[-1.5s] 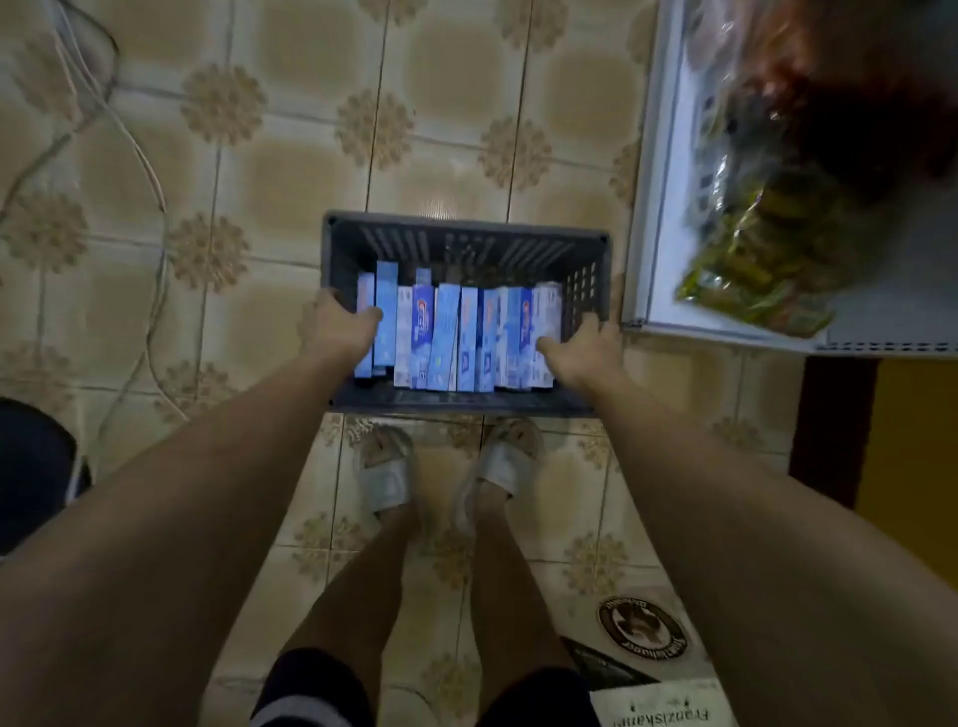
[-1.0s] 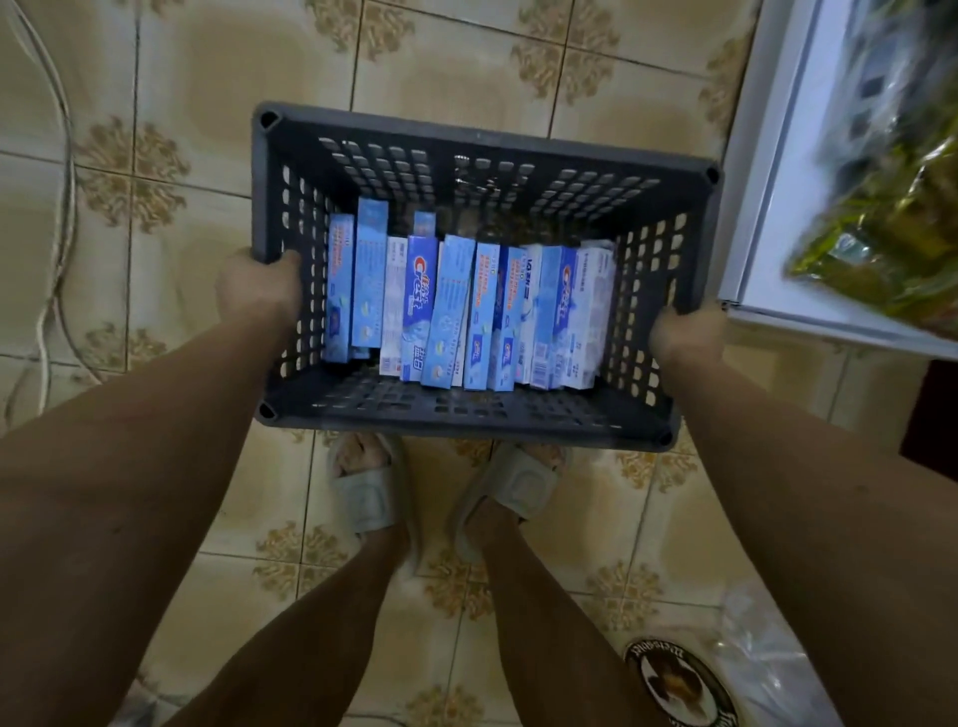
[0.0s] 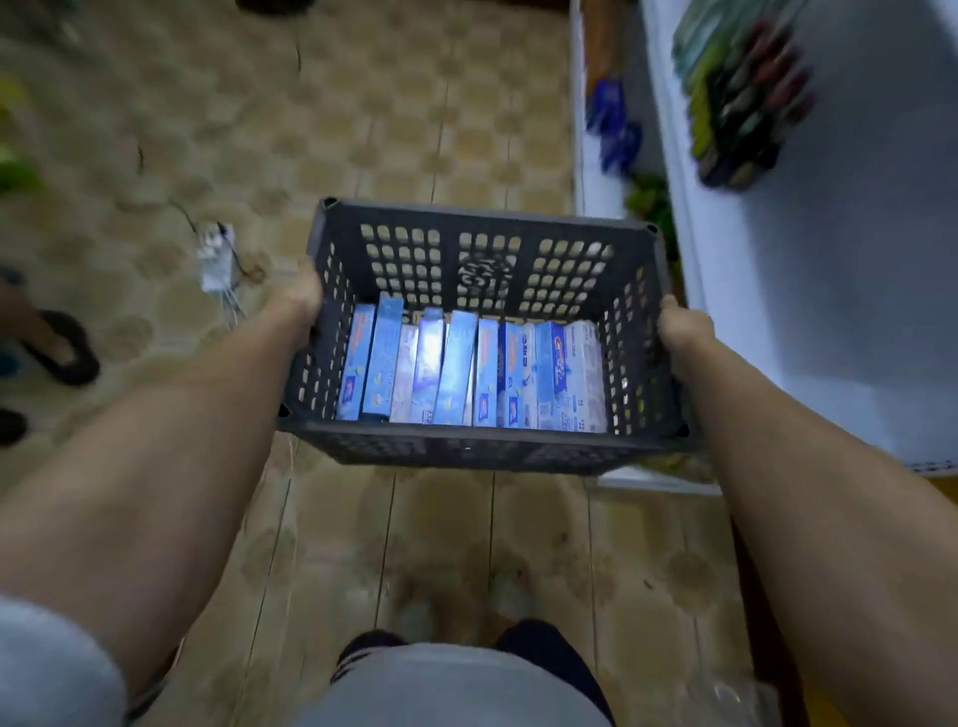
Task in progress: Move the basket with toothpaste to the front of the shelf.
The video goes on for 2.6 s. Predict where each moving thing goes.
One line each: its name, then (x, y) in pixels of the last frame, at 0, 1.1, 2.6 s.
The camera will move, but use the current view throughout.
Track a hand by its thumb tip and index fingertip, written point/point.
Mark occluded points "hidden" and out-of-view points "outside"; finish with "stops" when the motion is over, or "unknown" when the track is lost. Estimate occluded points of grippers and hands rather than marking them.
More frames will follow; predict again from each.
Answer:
dark plastic basket: (486, 339) (517, 20) outside
left hand: (310, 245)/(341, 291) outside outside
right hand: (677, 286)/(684, 313) outside outside

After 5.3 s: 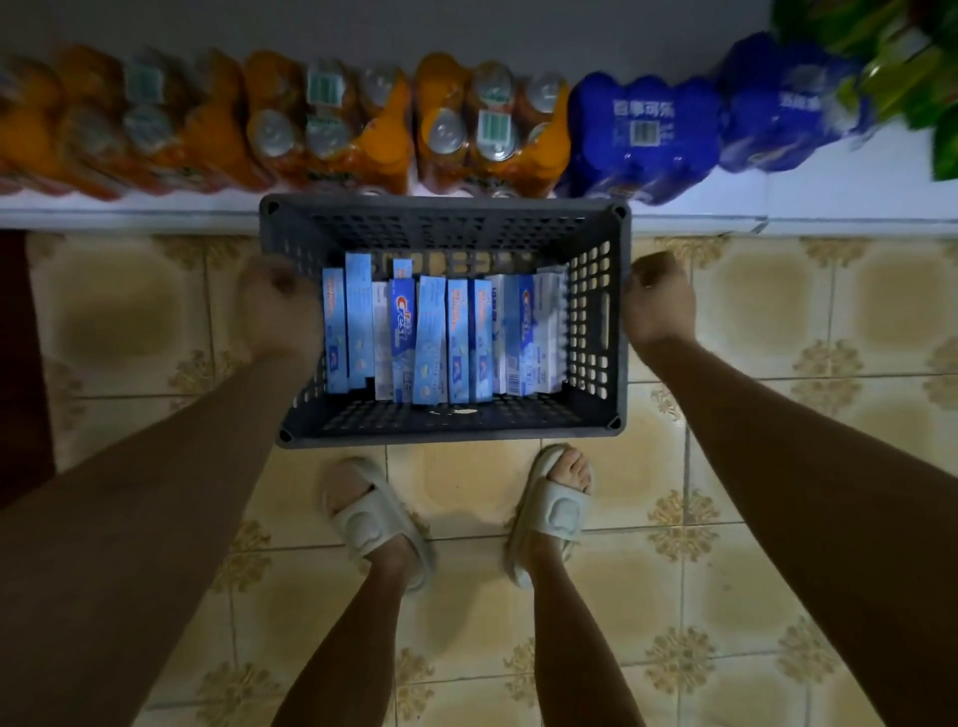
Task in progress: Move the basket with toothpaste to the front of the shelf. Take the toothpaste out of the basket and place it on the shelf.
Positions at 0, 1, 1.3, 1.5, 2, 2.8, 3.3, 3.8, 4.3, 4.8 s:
dark plastic basket: (452, 319) (473, 327) (473, 327) (473, 327) (473, 327) (473, 327) (473, 327) (473, 327) (473, 327) hidden
blue Crest toothpaste box: (481, 340) (480, 326) (483, 327) (484, 333) (486, 336) (510, 261) hidden hidden hidden hidden
blue Crest toothpaste box: (519, 334) (520, 325) (520, 325) (510, 331) (516, 337) (661, 223) hidden hidden hidden hidden
left hand: (296, 272)/(299, 277) (500, 349)/(478, 331) (501, 360)/(477, 334) (505, 362)/(473, 337) (494, 359)/(467, 340) (577, 281)/(539, 270) unknown
right hand: (638, 276)/(639, 268) (518, 348)/(525, 335) (510, 357)/(524, 330) (515, 350)/(524, 333) (504, 346)/(518, 334) (618, 218)/(601, 224) unknown

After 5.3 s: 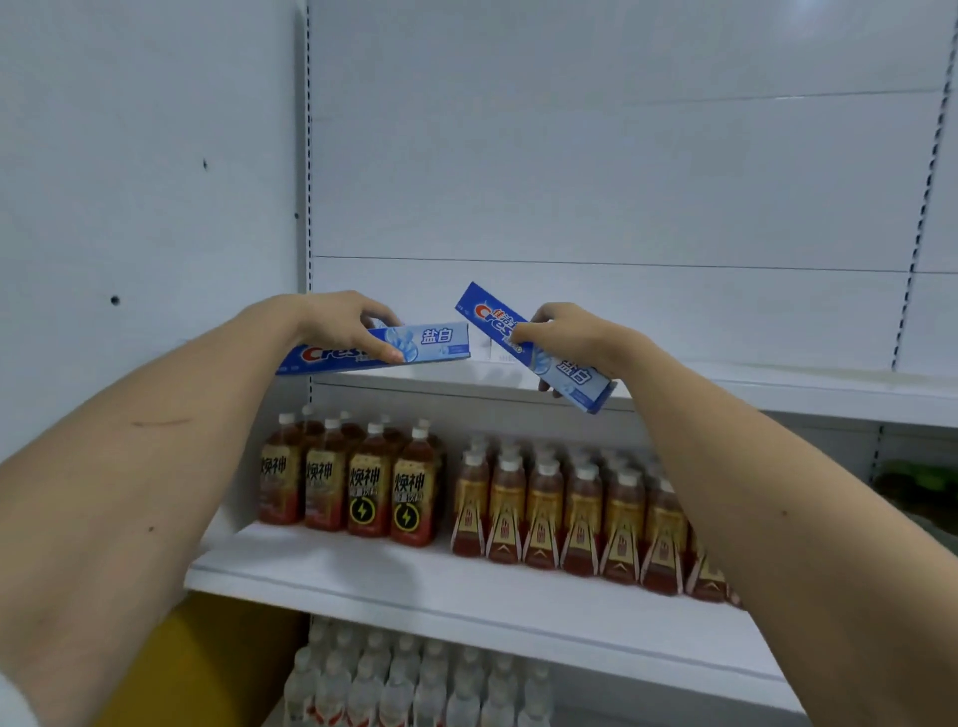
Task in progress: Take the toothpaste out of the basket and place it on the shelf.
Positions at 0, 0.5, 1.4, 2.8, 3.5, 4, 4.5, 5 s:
blue Crest toothpaste box: (374, 348) (346, 321) (349, 335) (316, 342) stops
blue Crest toothpaste box: (534, 346) (474, 321) (455, 339) (437, 339) stops
left hand: (411, 356)/(407, 330) (362, 327)/(364, 310) (351, 333)/(360, 322) (404, 422)/(430, 422) outside outside outside outside
right hand: (508, 335)/(526, 337) (450, 319)/(465, 316) (439, 335)/(445, 324) (498, 420)/(480, 417) outside outside outside outside

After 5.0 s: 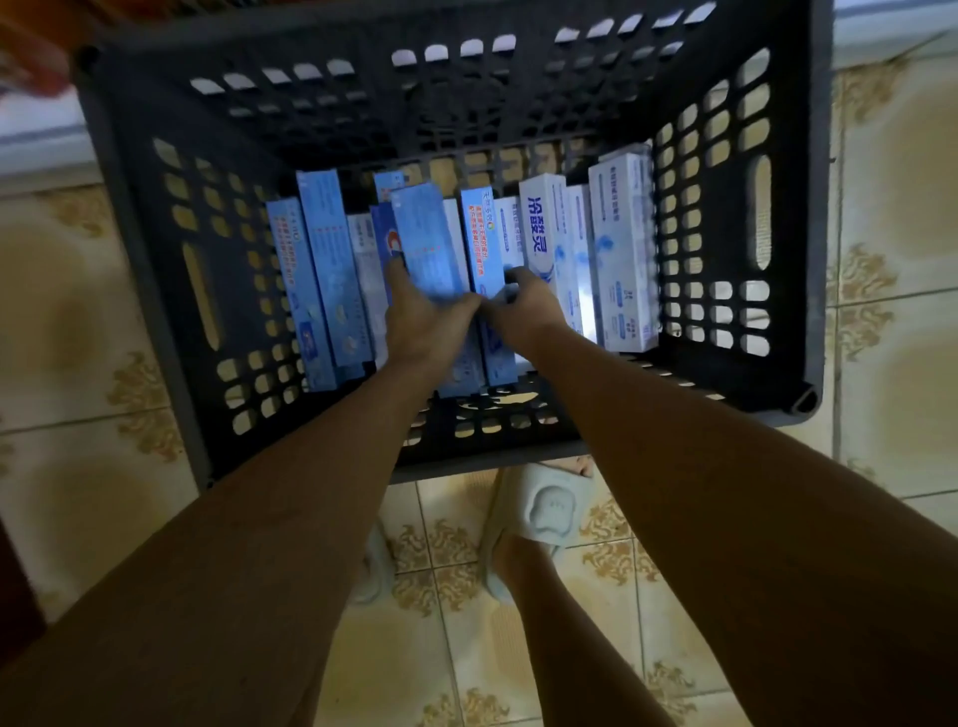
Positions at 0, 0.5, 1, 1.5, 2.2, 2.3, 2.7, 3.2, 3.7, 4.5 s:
blue Crest toothpaste box: (436, 282) (423, 271) (320, 161) hidden hidden hidden hidden hidden hidden hidden
blue Crest toothpaste box: (488, 285) (506, 265) (584, 161) hidden hidden hidden hidden hidden hidden hidden
left hand: (469, 293)/(416, 262) (421, 219)/(429, 251) outside/(405, 147) unknown
right hand: (474, 293)/(498, 279) (511, 268)/(503, 271) (458, 32)/(496, 208) unknown

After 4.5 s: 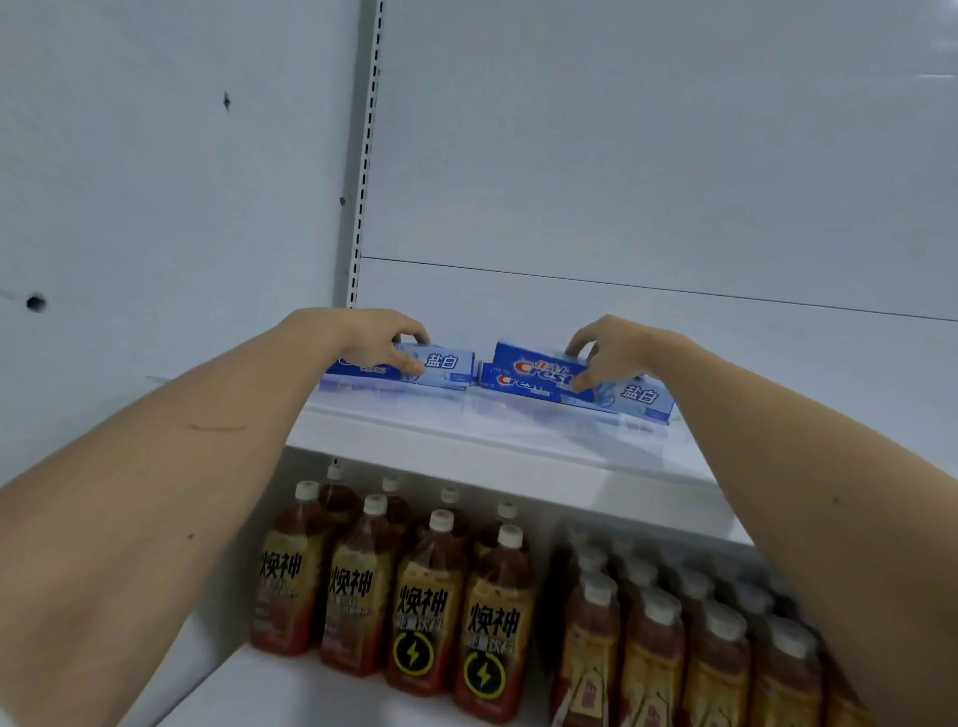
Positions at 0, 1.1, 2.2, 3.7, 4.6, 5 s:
blue Crest toothpaste box: (582, 382) (554, 390) stops
left hand: (424, 368)/(426, 353) (512, 321)/(491, 325) outside outside outside outside
right hand: (568, 387)/(567, 360) (580, 354)/(583, 344) outside outside outside outside

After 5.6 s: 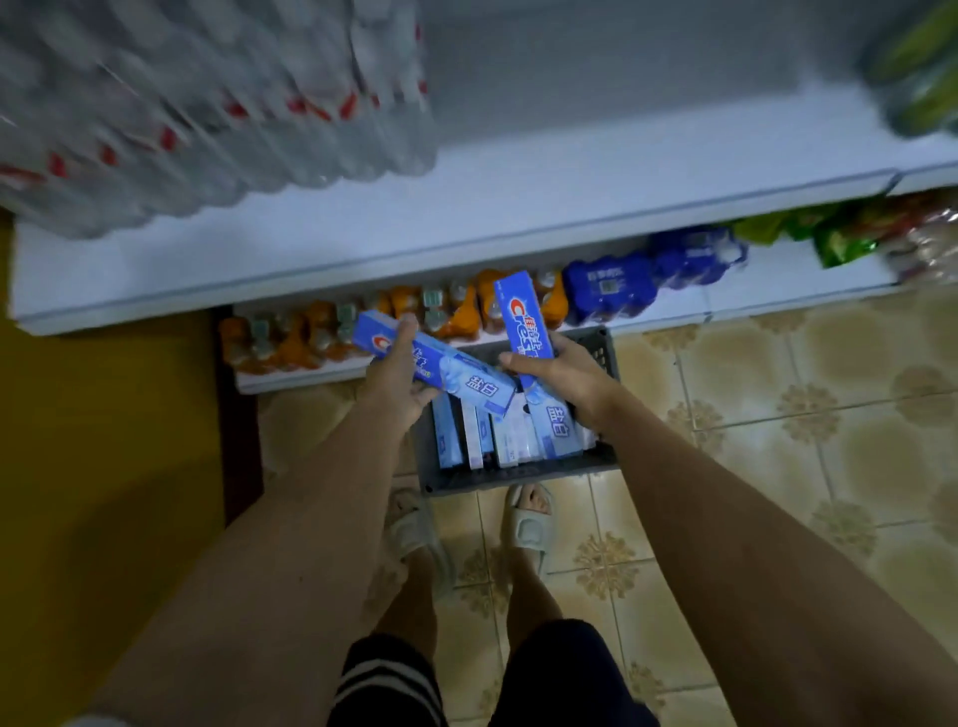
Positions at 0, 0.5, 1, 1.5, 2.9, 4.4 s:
blue Crest toothpaste box: (436, 364) (217, 133) hidden hidden hidden hidden
blue Crest toothpaste box: (537, 364) (573, 186) hidden hidden hidden hidden
left hand: (420, 319)/(426, 341) (113, 66)/(200, 128) unknown
right hand: (501, 363)/(511, 351) (468, 194)/(510, 141) unknown

